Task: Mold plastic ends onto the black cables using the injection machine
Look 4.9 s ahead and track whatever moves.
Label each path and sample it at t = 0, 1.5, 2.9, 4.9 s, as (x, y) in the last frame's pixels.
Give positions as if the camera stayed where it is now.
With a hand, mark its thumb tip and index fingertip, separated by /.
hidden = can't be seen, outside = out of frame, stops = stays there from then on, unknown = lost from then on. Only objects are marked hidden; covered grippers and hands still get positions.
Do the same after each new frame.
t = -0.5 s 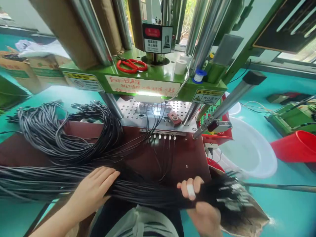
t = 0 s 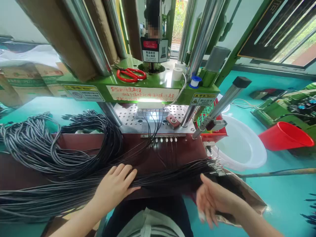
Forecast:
small set of black cables: (151, 132) (154, 125) (152, 138) (83, 132)
left hand: (138, 184)/(137, 172) (153, 128)/(151, 134) (155, 124)/(165, 129) (86, 121)/(88, 132)
right hand: (197, 176)/(199, 215) (226, 155)/(226, 146) (167, 104)/(165, 107) (180, 137)/(176, 136)

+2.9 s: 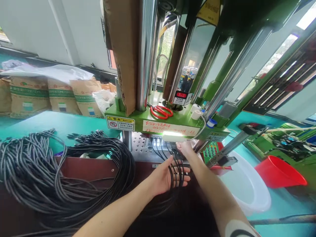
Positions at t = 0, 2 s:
small set of black cables: (174, 172) (108, 160)
left hand: (174, 156)/(182, 162) (112, 149)/(109, 161)
right hand: (178, 134)/(175, 136) (191, 169)/(185, 168)

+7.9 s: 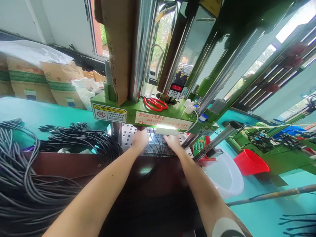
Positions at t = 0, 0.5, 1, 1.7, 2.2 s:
small set of black cables on a metal jig: (160, 146) (158, 149) stops
left hand: (146, 134)/(145, 131) (143, 135)/(146, 133) (149, 135)/(150, 134) (157, 134)/(156, 135) (156, 133)/(156, 133)
right hand: (166, 135)/(166, 139) (166, 134)/(165, 135) (162, 136)/(161, 136) (159, 132)/(157, 132) unknown

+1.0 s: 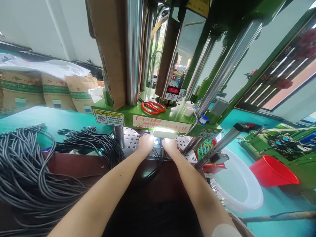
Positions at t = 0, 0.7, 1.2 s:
left hand: (151, 138)/(152, 137) (158, 138)/(158, 138) (158, 136)/(158, 136)

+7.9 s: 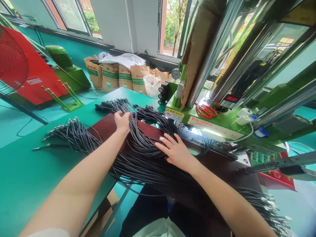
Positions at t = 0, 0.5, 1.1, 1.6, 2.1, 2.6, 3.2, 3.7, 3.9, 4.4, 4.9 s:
long straight bundle of black cables: (158, 172) (158, 172) (171, 180) (174, 165) (182, 170) (179, 170) (156, 165) (150, 163) (148, 162) (149, 162) (146, 162)
U-shaped bundle of molded black cables: (146, 137) (147, 134) (153, 134) stops
right hand: (166, 159)/(156, 144) (163, 153)/(155, 140) (226, 219)/(226, 196) (242, 193)/(237, 188) (256, 231)/(250, 225) (245, 231)/(236, 216) (201, 204)/(197, 191) (189, 177)/(188, 178) (179, 178)/(180, 184) (168, 176)/(168, 176) (170, 174)/(165, 174)

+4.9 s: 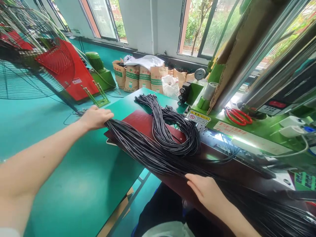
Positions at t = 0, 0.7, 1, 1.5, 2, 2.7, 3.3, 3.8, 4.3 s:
long straight bundle of black cables: (165, 163) (165, 164) (192, 174) (206, 179) (210, 182) (208, 185) (215, 188) (210, 183) (212, 181)
right hand: (190, 181)/(185, 180) (181, 179)/(177, 173) (214, 204)/(212, 194) outside/(277, 228) outside outside outside outside outside

